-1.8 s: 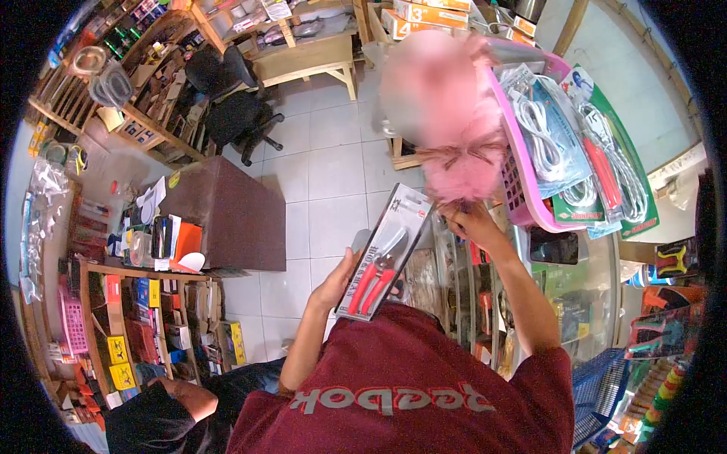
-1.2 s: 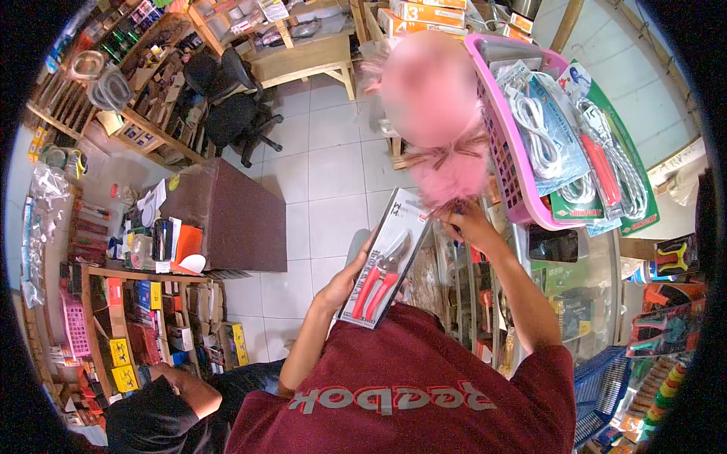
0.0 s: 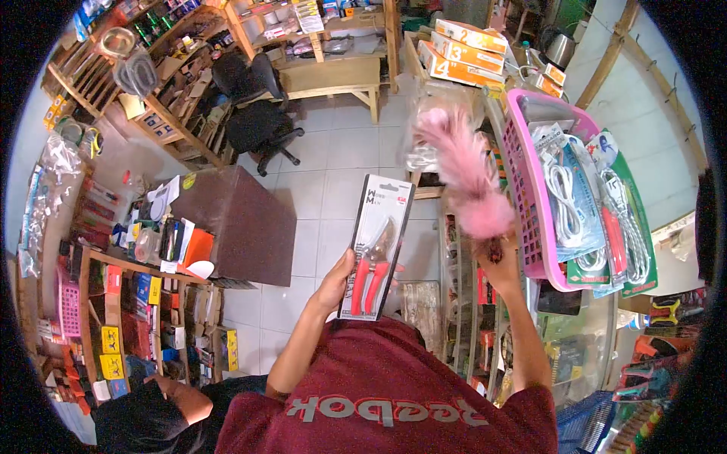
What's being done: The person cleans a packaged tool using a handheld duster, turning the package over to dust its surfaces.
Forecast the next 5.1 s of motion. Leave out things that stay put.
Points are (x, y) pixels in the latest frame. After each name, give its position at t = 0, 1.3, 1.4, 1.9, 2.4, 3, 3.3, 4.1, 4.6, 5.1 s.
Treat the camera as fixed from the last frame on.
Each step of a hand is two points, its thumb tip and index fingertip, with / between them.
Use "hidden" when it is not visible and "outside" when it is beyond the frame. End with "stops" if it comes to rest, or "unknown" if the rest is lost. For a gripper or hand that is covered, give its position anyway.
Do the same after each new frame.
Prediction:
pink feather duster: (468, 176) (450, 203) (412, 264) (415, 251) (428, 227) (412, 255) (407, 270) (407, 254) (407, 272) (410, 259)
packaged red-handled pruning shears: (376, 249) (386, 228) (394, 212) (395, 208) (371, 232) (373, 222) (369, 221) (356, 223) (350, 224) (356, 228)
left hand: (352, 247)/(385, 242) (347, 216)/(391, 221) (350, 215)/(397, 224) (353, 216)/(396, 224) (341, 229)/(377, 228) (344, 232)/(376, 233) (346, 226)/(380, 231) (328, 218)/(362, 215) (325, 218)/(358, 216) (328, 225)/(357, 225)
right hand: (481, 252)/(482, 251) (477, 267)/(476, 257) (473, 274)/(471, 264) (475, 269)/(472, 262) (472, 275)/(470, 270) (471, 274)/(471, 271) (474, 275)/(471, 271) (469, 280)/(469, 276) (472, 276)/(471, 274) (471, 273)/(470, 270)

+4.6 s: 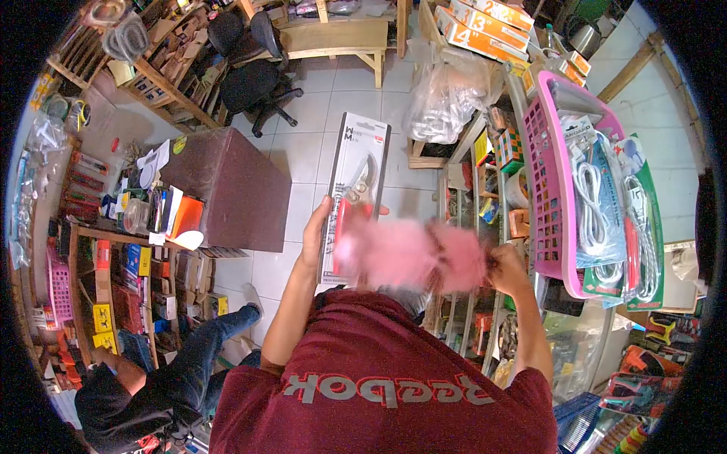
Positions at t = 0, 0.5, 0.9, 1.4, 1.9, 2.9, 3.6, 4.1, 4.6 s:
pink feather duster: (412, 254) (418, 241) (418, 243) (415, 254) (442, 201) (417, 255) (479, 183) (416, 248) (421, 250)
packaged red-handled pruning shears: (356, 202) (361, 205) (361, 206) (370, 211) (377, 235) (390, 221) (380, 234) (364, 218) (356, 219)
left hand: (326, 195)/(365, 192) (330, 202)/(362, 201) (334, 204)/(366, 203) (330, 208)/(365, 209) (345, 215)/(384, 215) (340, 218)/(373, 220) (347, 224)/(390, 225) (321, 212)/(358, 210) (310, 214)/(337, 200)
right hand: (483, 266)/(481, 263) (483, 263)/(481, 259) (482, 266)/(480, 263) (480, 262)/(477, 257) (485, 253)/(484, 250) (491, 251)/(484, 244) (497, 250)/(495, 241) (482, 257)/(478, 251) (484, 261)/(481, 257)

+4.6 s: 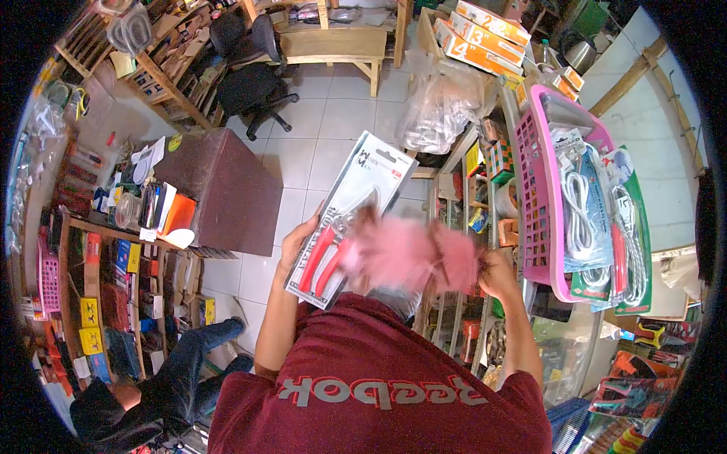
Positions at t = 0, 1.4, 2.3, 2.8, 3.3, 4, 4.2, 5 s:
pink feather duster: (411, 254) (398, 275) (415, 242) (400, 256) (415, 256) (409, 276) (467, 185) (471, 197)
packaged red-handled pruning shears: (350, 221) (320, 199) (341, 198) (337, 200) (355, 215) (384, 233) (378, 245) (382, 239)
left hand: (305, 214)/(332, 202) (291, 195)/(324, 181) (313, 200)/(344, 187) (314, 195)/(342, 183) (333, 212)/(358, 199) (344, 238)/(374, 236) (348, 237)/(386, 240) (351, 235)/(393, 238)
right hand: (473, 266)/(470, 262) (465, 287)/(465, 284) (467, 273)/(461, 264) (466, 284)/(457, 273) (468, 276)/(464, 273) (471, 267)/(467, 263) (479, 264)/(478, 257) (482, 255)/(477, 248)

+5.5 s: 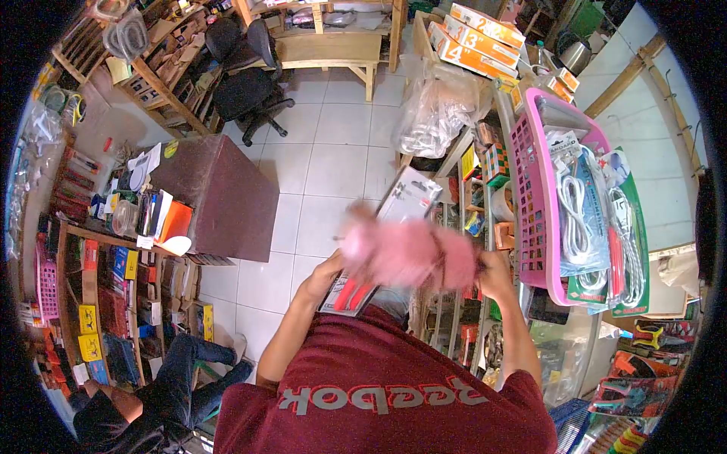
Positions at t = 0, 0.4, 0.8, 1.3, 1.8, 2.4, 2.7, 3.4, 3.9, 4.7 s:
pink feather duster: (411, 252) (439, 213) (448, 196) (399, 273) (438, 208) (396, 244) (392, 285) (396, 292) (396, 292) (426, 234)
packaged red-handled pruning shears: (386, 233) (371, 258) (365, 251) (374, 231) (362, 259) (351, 253) (339, 214) (334, 211) (344, 215) (359, 221)
left hand: (346, 251)/(371, 239) (359, 263)/(377, 236) (374, 272)/(374, 219) (353, 247)/(369, 219) (344, 236)/(375, 226) (342, 221)/(350, 195) (327, 199)/(332, 184) (336, 205)/(323, 178) (336, 224)/(344, 186) (356, 230)/(356, 199)
right hand: (472, 266)/(469, 257) (477, 262)/(474, 253) (475, 262)/(473, 254) (467, 272)/(462, 264) (479, 262)/(476, 257) (460, 283)/(455, 280) (458, 288)/(456, 285) (467, 287)/(467, 280) (464, 289)/(466, 284) (462, 279)/(466, 277)

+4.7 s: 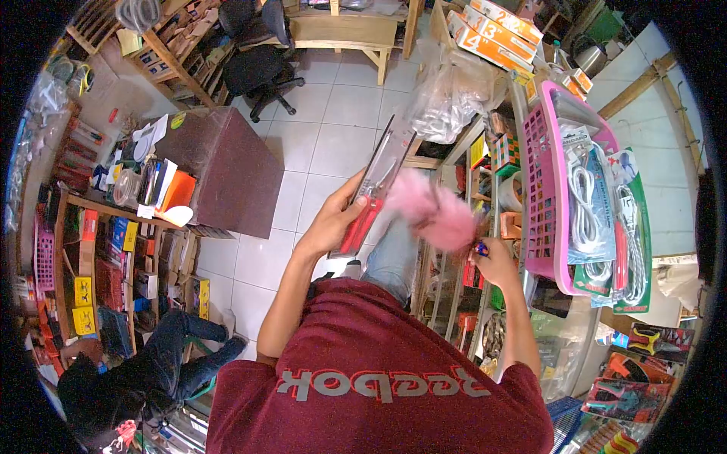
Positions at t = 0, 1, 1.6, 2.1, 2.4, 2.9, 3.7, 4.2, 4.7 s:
pink feather duster: (435, 213) (476, 162) (462, 188) (422, 211) (414, 219) (453, 174) (437, 188) (458, 172) (379, 271)
packaged red-handled pruning shears: (373, 191) (381, 194) (383, 192) (366, 204) (377, 203) (375, 210) (367, 212) (362, 203) (375, 194)
left hand: (369, 198)/(370, 169) (378, 206)/(383, 176) (372, 203)/(376, 175) (357, 189)/(388, 188) (355, 204)/(382, 199) (355, 202)/(376, 199) (348, 205)/(369, 200) (339, 204)/(362, 195) (343, 203)/(363, 198)
right hand: (468, 261)/(472, 259) (485, 241)/(486, 236) (485, 242)/(484, 245) (473, 256)/(468, 247) (476, 255)/(471, 249) (474, 250)/(472, 242) (479, 250)/(471, 244) (478, 245)/(473, 235) (460, 262)/(457, 258)

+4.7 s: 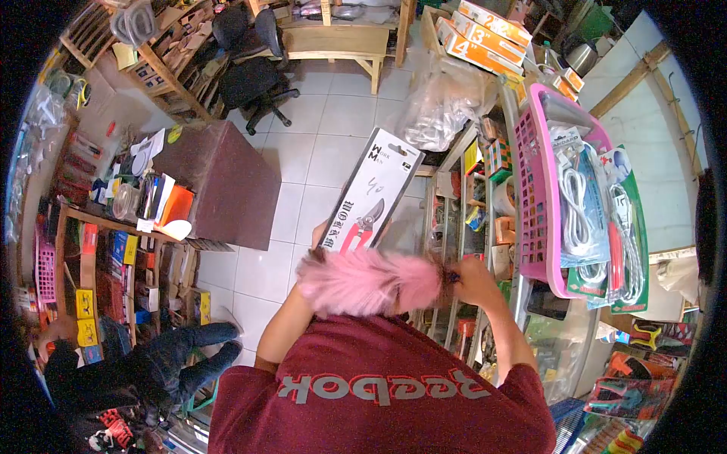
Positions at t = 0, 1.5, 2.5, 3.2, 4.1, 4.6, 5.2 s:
pink feather duster: (373, 281) (394, 263) (452, 190) (408, 247) (422, 215) (458, 178) (406, 240)
packaged red-handled pruning shears: (366, 207) (344, 214) (367, 209) (403, 177) (354, 174) (358, 193) (374, 203)
left hand: (335, 216)/(355, 211) (318, 222)/(339, 210) (345, 211)/(367, 207) (381, 163)/(404, 155) (336, 173)/(353, 162) (343, 201)/(357, 191) (352, 209)/(366, 201)
right hand: (452, 270)/(450, 265) (467, 272)/(465, 268) (468, 259)/(466, 252) (469, 257)/(466, 251) (475, 259)/(470, 246) (478, 251)/(475, 242) (461, 263)/(463, 252)

